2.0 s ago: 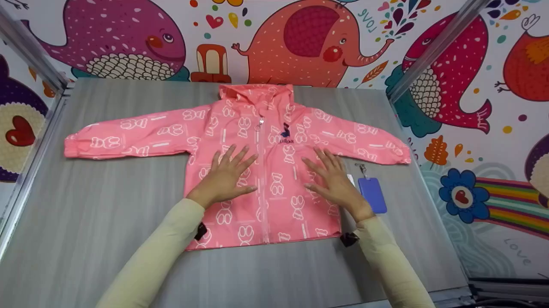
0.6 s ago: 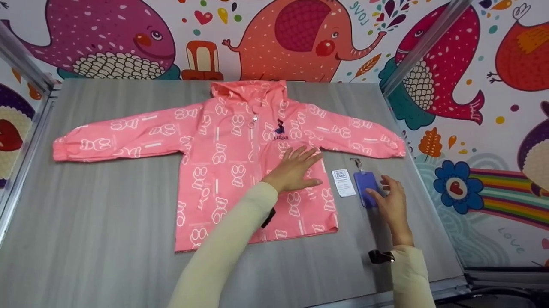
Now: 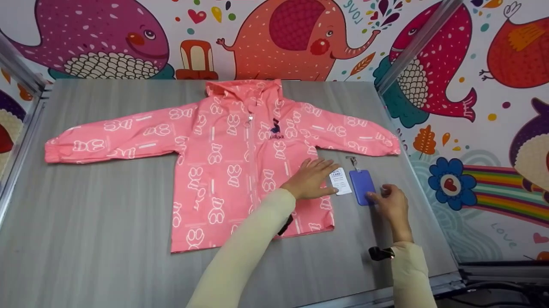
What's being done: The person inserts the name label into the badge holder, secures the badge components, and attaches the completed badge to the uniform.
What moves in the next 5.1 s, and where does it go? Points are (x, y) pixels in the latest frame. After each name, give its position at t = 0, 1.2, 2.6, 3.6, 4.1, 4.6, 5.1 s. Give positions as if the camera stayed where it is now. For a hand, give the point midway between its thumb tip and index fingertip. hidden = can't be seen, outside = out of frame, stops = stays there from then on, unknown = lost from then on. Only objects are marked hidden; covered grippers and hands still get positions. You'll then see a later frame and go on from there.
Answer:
blue badge holder: (363, 187) (363, 186) (364, 186) (353, 175) (333, 167) (308, 166) (285, 169)
metal badge clip with clear strap: (353, 161) (353, 161) (354, 160) (345, 149) (326, 140) (300, 138) (275, 139)
right hand: (376, 194) (371, 201) (377, 199) (367, 188) (345, 183) (321, 181) (300, 183)

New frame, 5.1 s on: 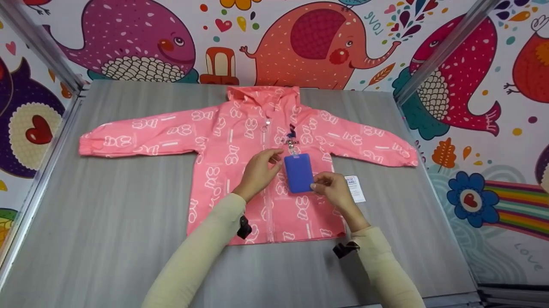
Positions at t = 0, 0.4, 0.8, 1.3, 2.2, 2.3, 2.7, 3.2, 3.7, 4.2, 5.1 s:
blue badge holder: (298, 173) (286, 173) (280, 174) (276, 175) (264, 177) (262, 178) (262, 178) (261, 177) (261, 176) (260, 176) (266, 168)
metal badge clip with clear strap: (291, 144) (277, 143) (273, 144) (271, 144) (274, 148) (276, 151) (282, 156) (283, 159) (283, 158) (283, 160) (287, 154)
left hand: (283, 160) (274, 159) (268, 161) (265, 161) (263, 160) (263, 159) (264, 159) (264, 159) (264, 158) (263, 157) (270, 151)
right hand: (313, 189) (299, 188) (292, 190) (290, 189) (289, 153) (287, 152) (278, 157) (282, 162) (281, 162) (280, 163) (285, 157)

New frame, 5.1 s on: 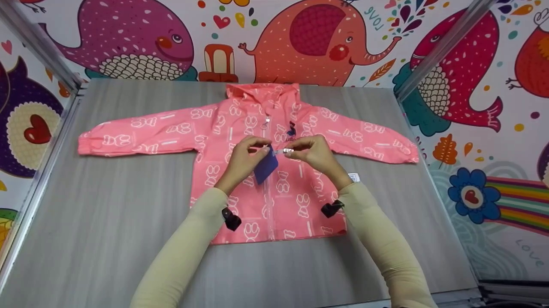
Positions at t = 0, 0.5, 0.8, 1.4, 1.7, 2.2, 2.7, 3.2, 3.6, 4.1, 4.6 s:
metal badge clip with clear strap: (287, 151) (288, 147) (290, 145) (290, 144) (290, 143) stops
left hand: (270, 149) (280, 151) (281, 149) (282, 149) (281, 147) stops

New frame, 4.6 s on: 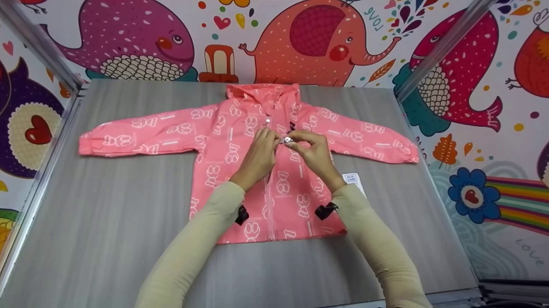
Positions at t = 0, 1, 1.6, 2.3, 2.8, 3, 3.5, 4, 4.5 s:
blue badge holder: (271, 169) (275, 157) (275, 155) (272, 154) stops
left hand: (279, 144) (276, 140) (273, 140) (274, 166) (275, 167) (275, 167) (269, 166) (265, 165) (264, 166)

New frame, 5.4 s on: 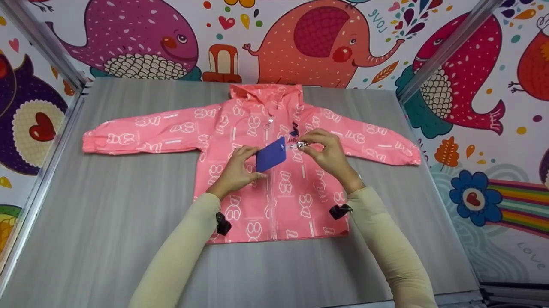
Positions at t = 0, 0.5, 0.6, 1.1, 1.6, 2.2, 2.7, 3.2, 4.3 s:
blue badge holder: (271, 155) (271, 154) (271, 154) (269, 152) (268, 155) (268, 160) (268, 163) (268, 165) (270, 167)
metal badge clip with clear strap: (301, 145) (301, 147) (301, 147) (304, 146) (309, 148) (308, 153) (307, 154) (307, 156) (305, 158)
right hand: (298, 148) (297, 150) (297, 150) (301, 150) (306, 151) (306, 156) (307, 157) stops

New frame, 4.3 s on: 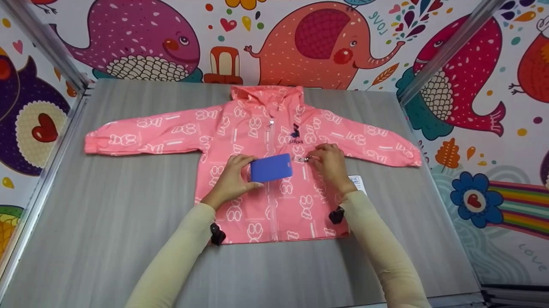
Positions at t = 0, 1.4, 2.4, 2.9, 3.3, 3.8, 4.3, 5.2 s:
right hand: (308, 161) (288, 163) (285, 175) stops

